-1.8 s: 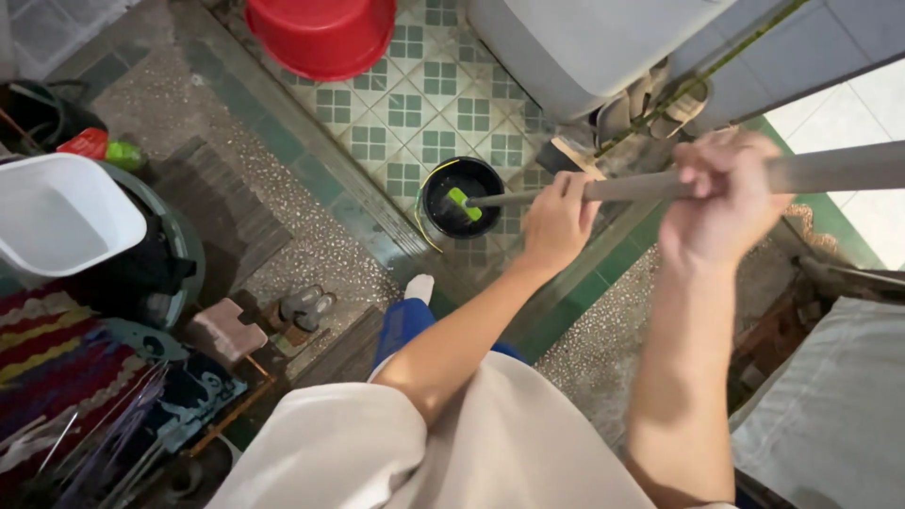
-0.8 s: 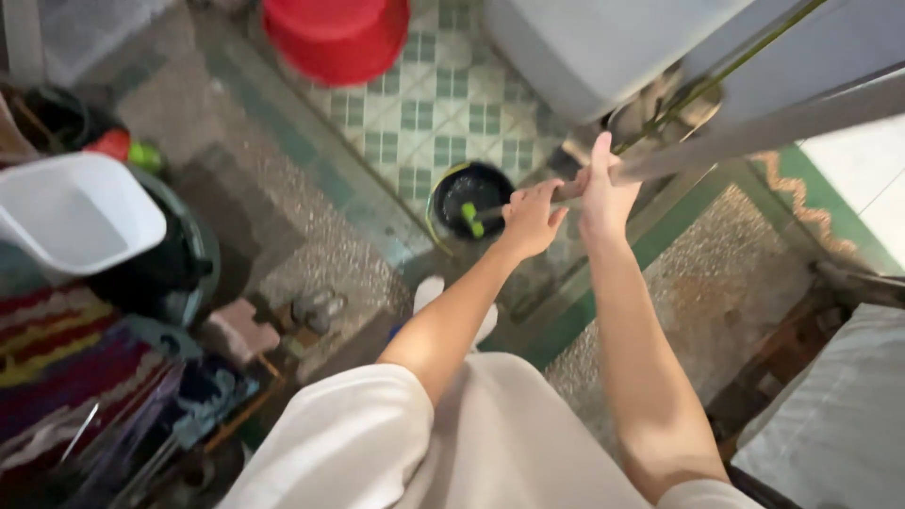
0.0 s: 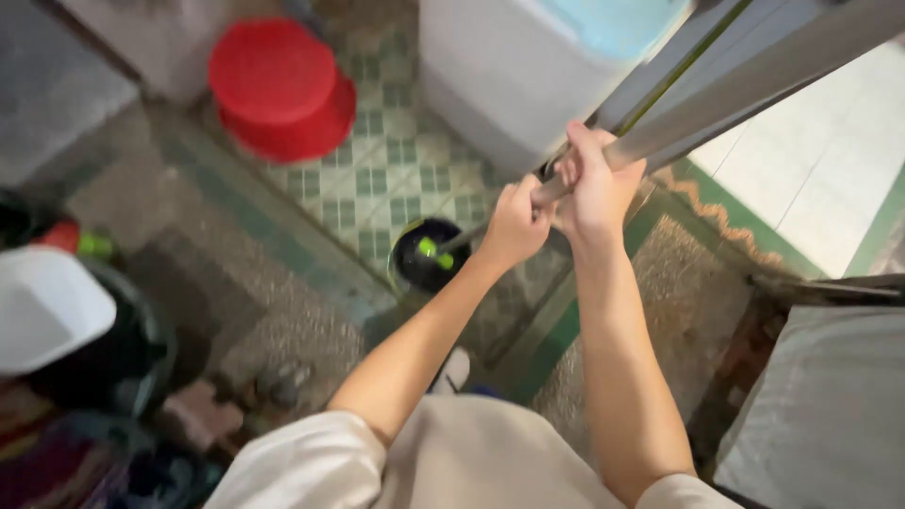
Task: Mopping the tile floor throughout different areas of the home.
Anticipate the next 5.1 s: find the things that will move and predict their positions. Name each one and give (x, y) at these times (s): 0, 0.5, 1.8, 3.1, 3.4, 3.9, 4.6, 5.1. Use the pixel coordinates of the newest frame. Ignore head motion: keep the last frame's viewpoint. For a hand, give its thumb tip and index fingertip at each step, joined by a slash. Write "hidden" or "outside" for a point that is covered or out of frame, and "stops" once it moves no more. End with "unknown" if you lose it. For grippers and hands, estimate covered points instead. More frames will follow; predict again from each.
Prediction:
string mop with green head and long handle: (625, 150) (532, 250) (506, 253) (464, 271) (465, 274) (447, 295) (446, 279) (455, 293)
left hand: (549, 202)/(542, 194) (494, 281)/(485, 250) (491, 258)/(485, 251) (445, 282)/(443, 285) (443, 274)/(442, 290) (445, 269)/(444, 270) (410, 193)/(469, 217) (449, 204)/(476, 216)
right hand: (575, 126)/(582, 165) (488, 235)/(485, 255) (484, 243)/(496, 246) (471, 284)/(483, 299) (474, 297)/(486, 316) (437, 307)/(440, 316) (428, 297)/(427, 309) (436, 306)/(442, 327)

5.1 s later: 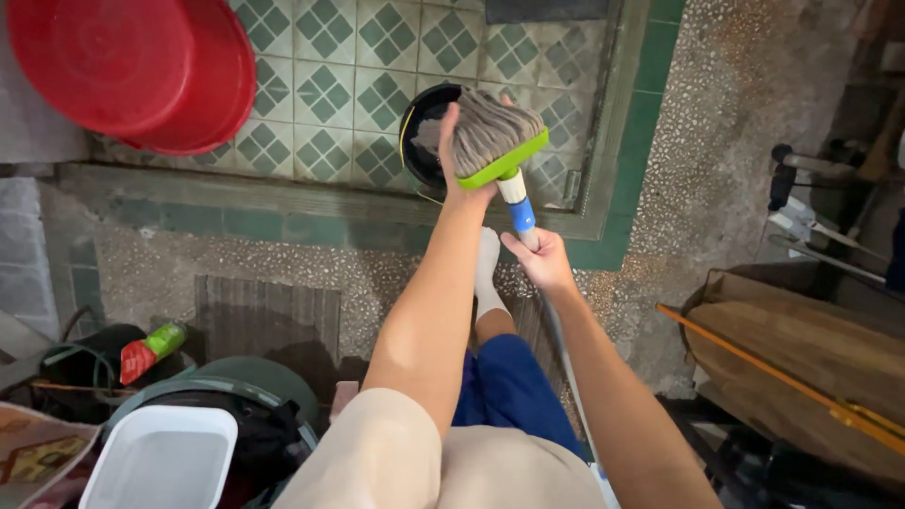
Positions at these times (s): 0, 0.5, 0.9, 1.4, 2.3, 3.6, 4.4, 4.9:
string mop with green head and long handle: (520, 212) (513, 212) (506, 206) (507, 190) (526, 199) (500, 192) (513, 203) (514, 198)
left hand: (444, 107)/(488, 95) (469, 106)/(489, 107) (475, 113)/(501, 112) (487, 83)/(507, 98) (466, 73)/(499, 85) (500, 101)/(466, 107) (526, 103)/(459, 97) (529, 112)/(444, 75)
right hand: (507, 236)/(527, 254) (520, 218)/(510, 216) (505, 83)/(438, 103) (479, 106)/(451, 70) (445, 75)/(484, 59) (419, 41)/(424, 40) (436, 23)/(435, 32) outside

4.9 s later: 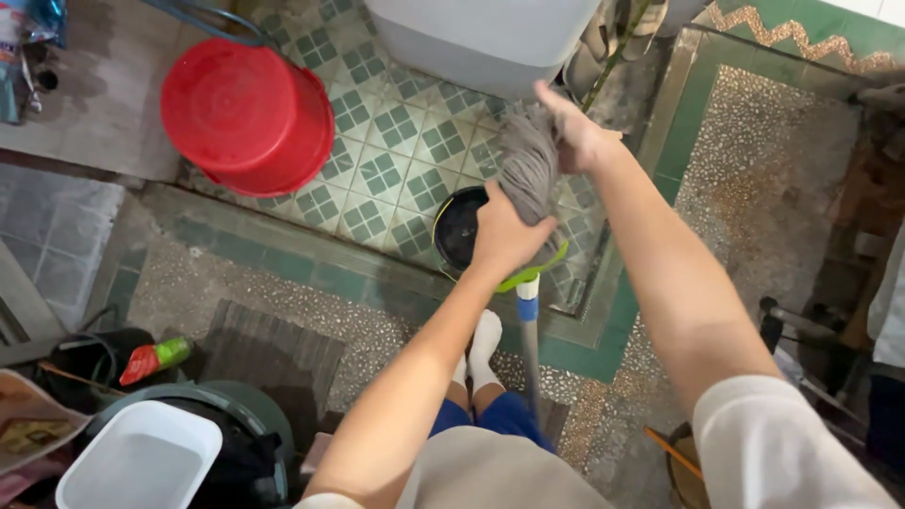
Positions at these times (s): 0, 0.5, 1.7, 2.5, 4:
string mop with green head and long handle: (529, 280) (528, 287) (663, 383) (639, 456) outside
left hand: (551, 219)/(494, 182) (545, 221)/(506, 185) (508, 358)/(514, 354) (493, 444)/(500, 437) outside
right hand: (539, 83)/(509, 123) (594, 180)/(567, 185) (615, 322)/(632, 339) (586, 387)/(607, 402) outside

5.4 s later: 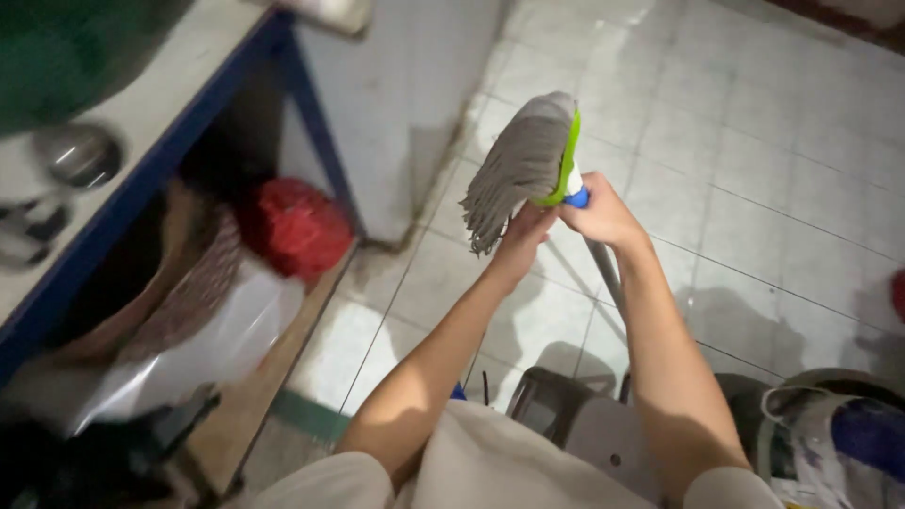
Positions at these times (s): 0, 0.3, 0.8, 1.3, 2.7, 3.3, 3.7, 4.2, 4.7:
string mop with green head and long handle: (571, 191) (643, 81) (712, 20) outside outside outside outside outside outside
left hand: (553, 212)/(550, 191) (579, 102)/(582, 99) (601, 22)/(609, 26) (714, 71)/(718, 62) outside outside outside outside outside
right hand: (558, 207)/(564, 212) (619, 79)/(631, 97) (694, 2)/(709, 22) outside outside outside outside outside outside

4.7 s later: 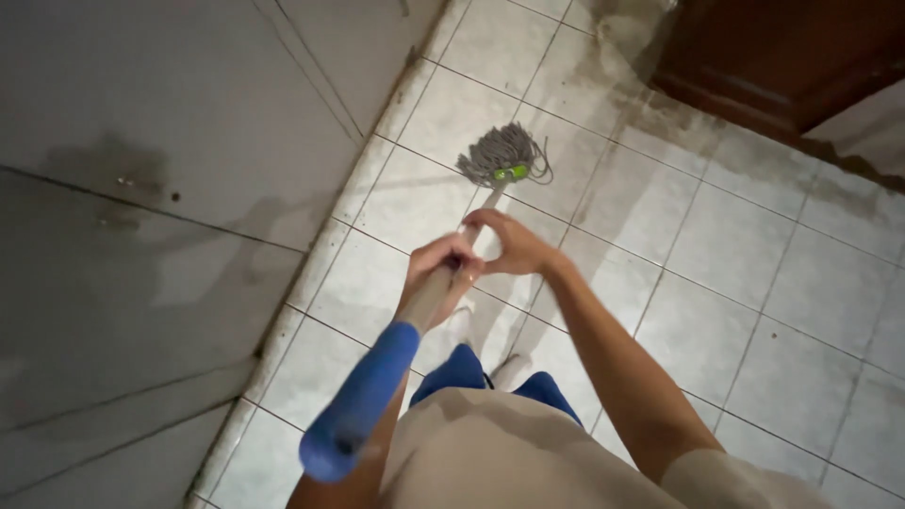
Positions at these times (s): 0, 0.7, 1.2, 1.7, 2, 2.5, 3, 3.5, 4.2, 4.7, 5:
string mop with green head and long handle: (465, 238) (434, 136) (624, 186) outside outside (655, 193) (465, 117) (497, 57) (611, 80) (835, 218) (873, 223)
left hand: (478, 263)/(472, 268) (456, 164)/(433, 149) (634, 206)/(614, 206) outside outside (740, 224)/(719, 242) (498, 111)/(485, 130) (527, 39)/(521, 48) (680, 69)/(663, 84) outside outside
right hand: (478, 269)/(463, 218) (417, 124)/(434, 143) (600, 172)/(607, 191) (863, 309)/(882, 313) (879, 280)/(877, 297) (607, 167)/(614, 179) (443, 117)/(446, 117) (478, 67)/(476, 66) (558, 90)/(569, 98) (760, 201)/(761, 209) (770, 200)/(770, 208)

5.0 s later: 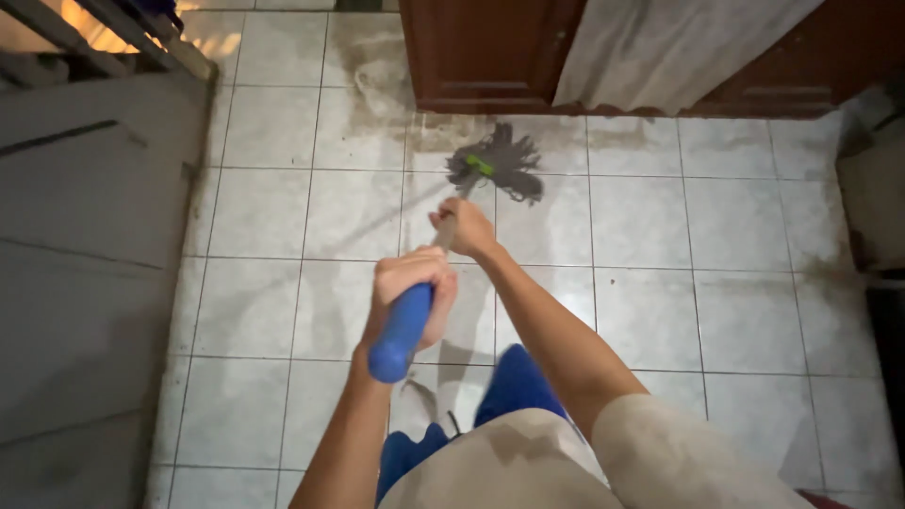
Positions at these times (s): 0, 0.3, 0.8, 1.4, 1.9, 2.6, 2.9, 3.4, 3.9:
string mop with green head and long handle: (445, 233) (480, 205) (658, 184) (760, 175) (551, 165) (435, 197) (670, 149) (879, 162) outside
left hand: (449, 271)/(436, 289) (546, 220)/(546, 238) (756, 195)/(742, 209) (827, 170)/(807, 177) (615, 151)/(607, 170) (475, 216)/(455, 224) (735, 145)/(721, 147) outside outside
right hand: (430, 219)/(441, 223) (443, 208)/(448, 203) (607, 189)/(611, 187) (718, 174)/(725, 181) (516, 168)/(520, 172) (431, 203)/(432, 203) (642, 165)/(638, 163) (837, 167)/(839, 166) (878, 121)/(868, 128)

